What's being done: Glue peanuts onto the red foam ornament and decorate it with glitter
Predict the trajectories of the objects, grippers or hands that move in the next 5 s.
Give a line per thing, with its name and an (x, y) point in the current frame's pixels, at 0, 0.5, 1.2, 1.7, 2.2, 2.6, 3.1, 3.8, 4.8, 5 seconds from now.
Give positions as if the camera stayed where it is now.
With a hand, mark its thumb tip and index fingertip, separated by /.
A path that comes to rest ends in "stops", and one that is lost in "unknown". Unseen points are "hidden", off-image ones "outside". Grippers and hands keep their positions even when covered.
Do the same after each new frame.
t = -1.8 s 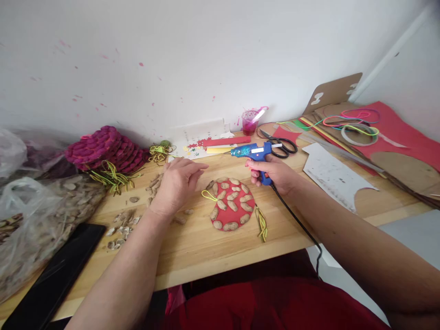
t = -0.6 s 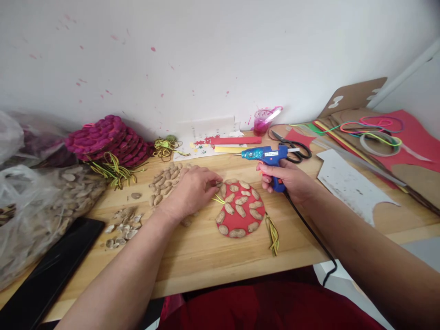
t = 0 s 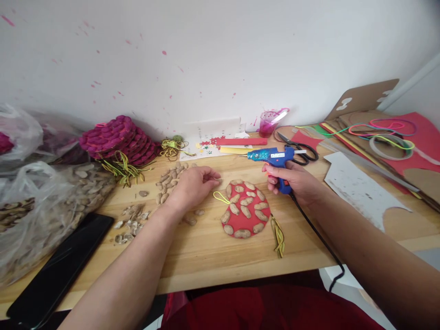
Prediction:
left hand: (218, 182)/(220, 180) (216, 179)/(217, 179) (211, 176)/(214, 176) (201, 162)/(202, 167) (189, 152)/(186, 163) (188, 160)/(191, 166) (201, 174)/(197, 183) (197, 177)/(202, 177) (162, 179)/(166, 170) (138, 198)/(142, 195)

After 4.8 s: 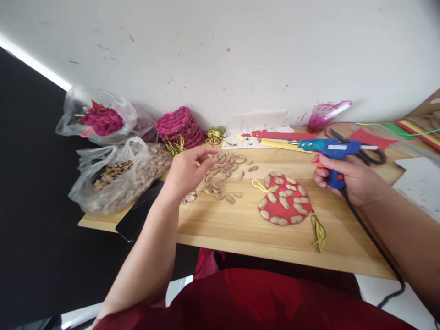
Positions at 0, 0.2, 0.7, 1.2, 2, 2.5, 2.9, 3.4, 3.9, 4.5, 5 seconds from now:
left hand: (216, 159)/(217, 153) (193, 172)/(194, 171) (211, 183)/(214, 183) (234, 191)/(235, 194) (226, 186)/(223, 189) (200, 185)/(204, 185) (206, 188)/(207, 188) (211, 192)/(211, 194) (211, 196)/(212, 197) (223, 200)/(222, 202) (270, 203)/(270, 208)

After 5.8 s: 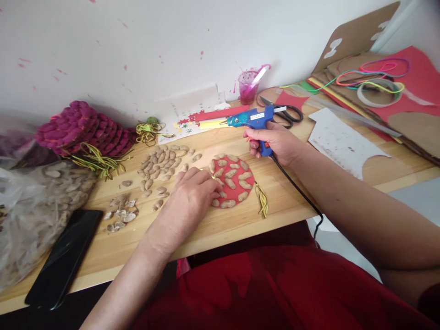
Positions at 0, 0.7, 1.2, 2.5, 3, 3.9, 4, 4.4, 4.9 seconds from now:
left hand: (218, 190)/(219, 193) (216, 192)/(219, 193) (218, 192)/(220, 195) (115, 186)/(122, 184) (117, 185)/(123, 197) (138, 185)/(145, 185) (144, 186)/(146, 187) (146, 183)/(154, 177) (152, 181)/(154, 180)

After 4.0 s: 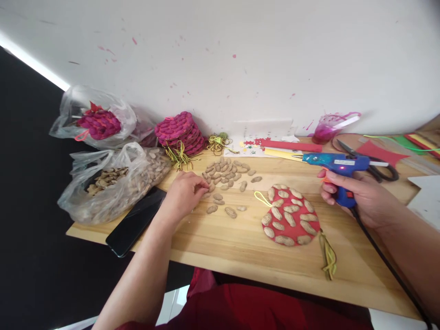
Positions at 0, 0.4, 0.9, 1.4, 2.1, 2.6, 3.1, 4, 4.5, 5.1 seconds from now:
left hand: (206, 187)/(207, 190) (210, 186)/(217, 184) (213, 186)/(215, 186) (244, 224)/(243, 225) (273, 217)/(271, 219) (244, 218)/(244, 219) (264, 224)/(263, 225) (279, 224)/(276, 225) (237, 203)/(228, 207) (205, 198)/(207, 199)

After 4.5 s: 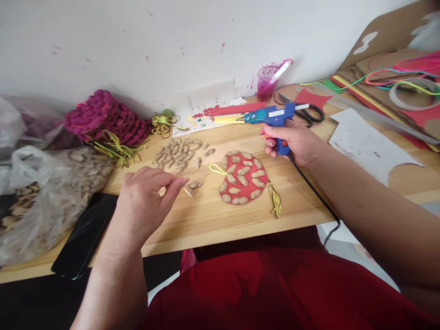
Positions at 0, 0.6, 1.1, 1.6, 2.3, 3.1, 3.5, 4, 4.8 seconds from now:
left hand: (186, 181)/(181, 188) (155, 187)/(160, 187) (154, 196)/(154, 190) (172, 192)/(170, 192) (174, 185)/(174, 182) (190, 186)/(187, 187) (147, 173)/(152, 176) (155, 175)/(158, 170) (160, 175)/(164, 173)

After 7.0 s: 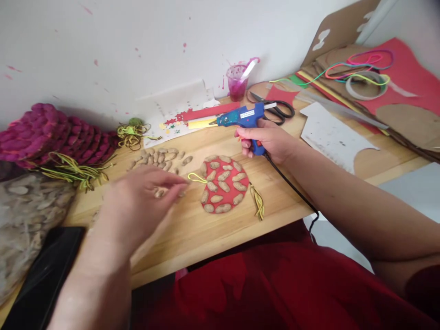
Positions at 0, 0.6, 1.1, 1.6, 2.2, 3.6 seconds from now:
peanut shell: (181, 192) hidden hidden hidden hidden (217, 198)
left hand: (183, 182)/(183, 182) (226, 196)/(225, 202) (225, 195)/(226, 196) (218, 195)/(220, 197) (224, 196)/(226, 200) (178, 160)/(184, 145)

